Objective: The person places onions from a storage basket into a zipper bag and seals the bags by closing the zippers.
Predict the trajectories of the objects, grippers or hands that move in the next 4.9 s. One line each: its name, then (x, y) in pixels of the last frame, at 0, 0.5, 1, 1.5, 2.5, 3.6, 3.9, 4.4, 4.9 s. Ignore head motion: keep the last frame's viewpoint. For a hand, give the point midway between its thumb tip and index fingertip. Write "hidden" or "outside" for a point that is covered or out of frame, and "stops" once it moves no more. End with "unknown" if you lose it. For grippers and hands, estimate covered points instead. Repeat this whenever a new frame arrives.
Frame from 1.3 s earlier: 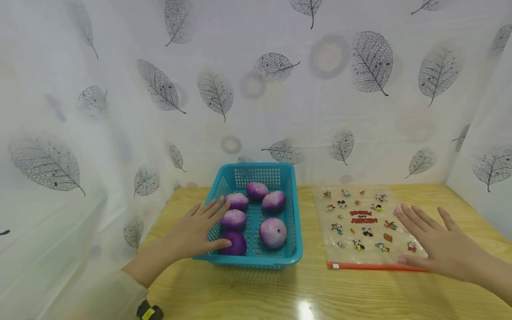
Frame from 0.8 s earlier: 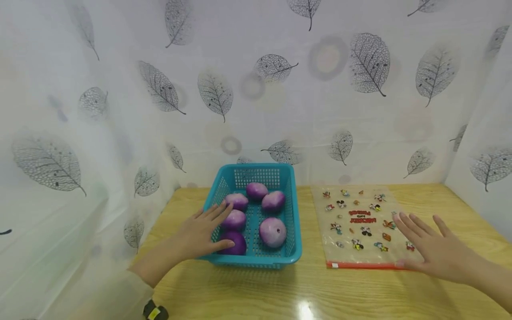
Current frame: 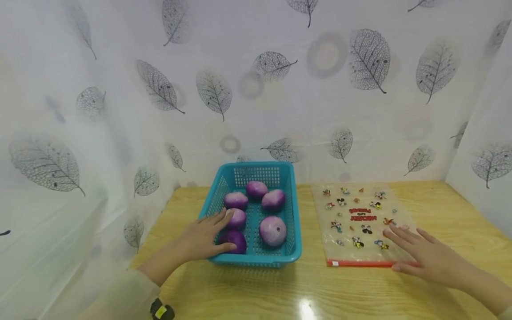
clear cartoon zipper bag with red zipper: (367, 225) (367, 225) (367, 225) (367, 225) (368, 233) (375, 235) stops
dark purple onion: (233, 243) (233, 243) (233, 243) (233, 241) (238, 241) (245, 219) (256, 222) (275, 226) (310, 239)
left hand: (234, 229) (236, 231) (236, 235) (235, 238) (241, 242) (251, 216) (260, 220) (279, 226) (315, 240)
right hand: (387, 249) (386, 255) (387, 263) (385, 263) (382, 266) (367, 261) (369, 257) stops

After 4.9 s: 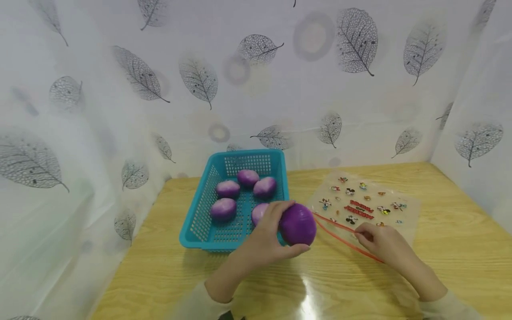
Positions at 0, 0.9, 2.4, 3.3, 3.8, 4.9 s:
clear cartoon zipper bag with red zipper: (362, 219) (363, 217) (359, 219) (370, 218) (374, 218) (371, 225)
dark purple onion: (297, 226) (341, 235) (349, 239) (361, 221) (372, 220) (378, 225)
left hand: (303, 226) (345, 234) (353, 238) (355, 234) (352, 238) (323, 213)
right hand: (356, 237) (355, 236) (349, 226) (349, 228) (351, 228) (381, 215)

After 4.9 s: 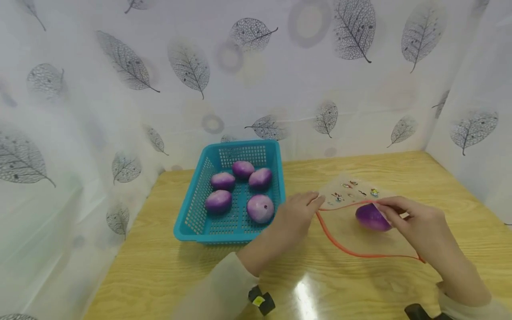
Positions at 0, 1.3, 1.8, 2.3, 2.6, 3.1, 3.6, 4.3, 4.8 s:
clear cartoon zipper bag with red zipper: (366, 216) (365, 189) (369, 182) (375, 184) (372, 184) (366, 185) (366, 187) (364, 188) (365, 192)
dark purple onion: (374, 216) (364, 194) (366, 197) (362, 211) (360, 215) (358, 216) (357, 216) (357, 215) (356, 223)
left hand: (318, 205) (310, 171) (309, 147) (309, 155) (308, 156) (304, 155) (304, 155) (300, 155) (300, 154)
right hand: (376, 206) (421, 196) (438, 166) (455, 162) (437, 175) (427, 183) (419, 193) (420, 185) (430, 183)

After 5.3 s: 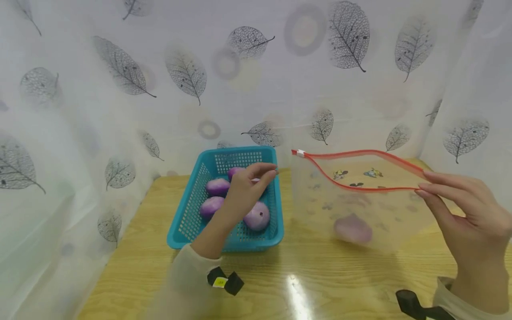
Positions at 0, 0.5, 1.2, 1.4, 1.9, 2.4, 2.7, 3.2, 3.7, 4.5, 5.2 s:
large pale purple onion: (256, 216) (256, 216) (256, 216) (256, 216) (261, 214) (259, 211) (259, 199) (256, 188) (262, 181) (274, 155) (321, 157)
left hand: (276, 170) (253, 184) (262, 211) (264, 217) (263, 216) (260, 211) (260, 198) (252, 188) (258, 179) (264, 160) (298, 158)
right hand: (424, 186) (431, 184) (428, 193) (427, 193) (427, 194) (425, 194) (426, 197) (426, 197) (423, 197) (424, 196) (426, 200)

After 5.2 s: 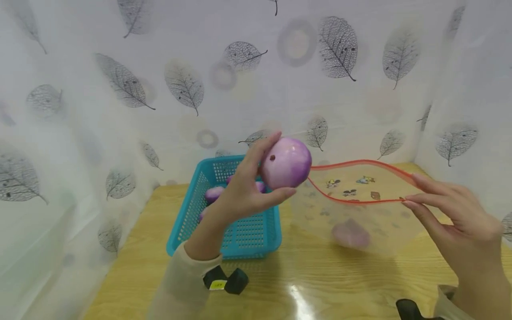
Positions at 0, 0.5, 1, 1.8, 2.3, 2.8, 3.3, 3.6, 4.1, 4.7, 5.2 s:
large pale purple onion: (286, 163) (325, 163) (349, 177) (361, 188) (334, 222) (319, 228) (321, 221) stops
left hand: (289, 164) (327, 162) (354, 173) (369, 185) (366, 185) (356, 185) (342, 173) (331, 170) (312, 168) (290, 165) (270, 167)

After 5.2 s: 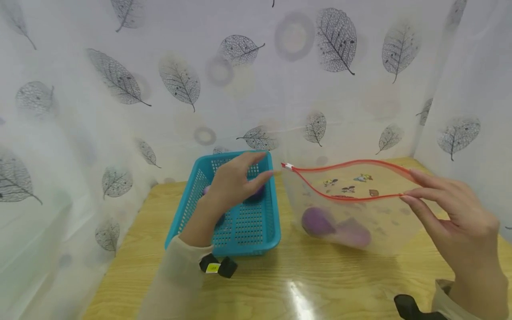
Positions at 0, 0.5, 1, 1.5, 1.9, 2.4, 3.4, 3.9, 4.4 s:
left hand: (268, 164) (255, 172) (240, 177) (227, 183) (223, 191) (220, 204) (221, 224) (219, 225) (216, 225)

